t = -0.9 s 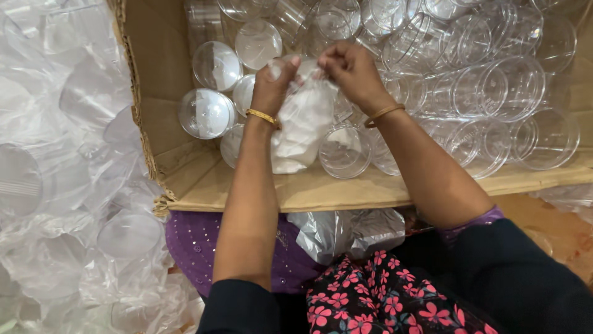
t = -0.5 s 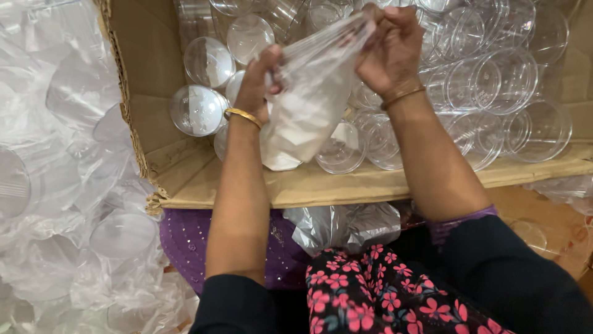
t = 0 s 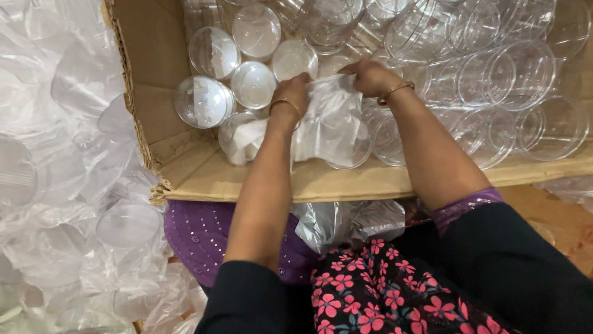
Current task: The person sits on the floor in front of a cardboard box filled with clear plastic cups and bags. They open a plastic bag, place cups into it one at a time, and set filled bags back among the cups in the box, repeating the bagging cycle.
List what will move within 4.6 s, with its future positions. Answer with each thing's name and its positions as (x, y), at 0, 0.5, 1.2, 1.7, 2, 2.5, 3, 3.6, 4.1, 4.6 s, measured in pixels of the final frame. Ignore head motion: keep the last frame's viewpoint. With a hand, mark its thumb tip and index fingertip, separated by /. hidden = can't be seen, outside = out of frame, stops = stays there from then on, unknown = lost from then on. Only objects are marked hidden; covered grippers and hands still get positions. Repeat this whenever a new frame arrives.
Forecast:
thin translucent plastic bag: (329, 116) (325, 98) (341, 56) (313, 112) (243, 88) (83, 31) (83, 31) hidden hidden hidden
clear plastic cup: (337, 71) (337, 71) (338, 66) (311, 128) (234, 95) (76, 27) (76, 27) hidden hidden hidden
bunch of white plastic bags: (258, 139) (287, 150) (258, 133) (235, 131) (285, 117) (292, 118) (295, 125) (304, 92) (297, 65) (290, 43)
thin translucent plastic bag: hidden hidden hidden hidden hidden hidden (302, 74) (359, 41) (363, 25) (366, 13)
left hand: (303, 91)/(307, 81) (306, 96)/(305, 90) (302, 61)/(303, 41) (288, 36)/(287, 33) (268, 43)/(272, 43) (258, 39)/(274, 42) (286, 45)/(280, 44) outside unknown
right hand: (354, 79)/(334, 68) (350, 75)/(347, 76) (358, 35)/(343, 27) (307, 83)/(332, 98) unknown

